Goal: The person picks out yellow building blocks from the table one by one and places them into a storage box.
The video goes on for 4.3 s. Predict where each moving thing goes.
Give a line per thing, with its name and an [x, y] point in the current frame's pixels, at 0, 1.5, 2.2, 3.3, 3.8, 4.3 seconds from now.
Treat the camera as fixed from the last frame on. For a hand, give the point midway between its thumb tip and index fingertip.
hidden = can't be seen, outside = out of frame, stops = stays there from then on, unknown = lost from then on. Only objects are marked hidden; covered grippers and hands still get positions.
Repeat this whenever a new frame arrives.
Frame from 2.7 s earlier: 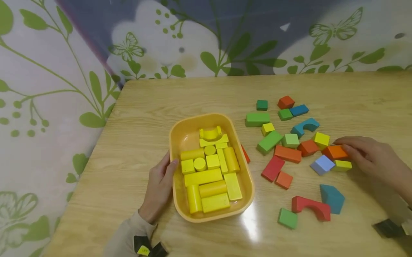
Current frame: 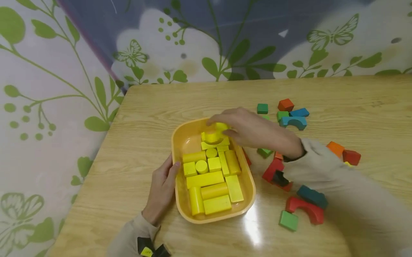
yellow cube block: [221, 128] [195, 146] stops
flat yellow rectangular block: [348, 164] [342, 168] [243, 129] [192, 139] [195, 137] [195, 137]
right hand: [219, 128] [331, 167] [237, 136] [196, 143] [237, 122] unknown

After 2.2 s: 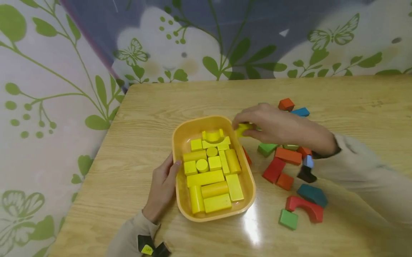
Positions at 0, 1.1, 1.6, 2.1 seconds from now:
flat yellow rectangular block: [243, 128] [193, 138] [196, 136] [196, 136]
right hand: [238, 135] [196, 142] [237, 122] unknown

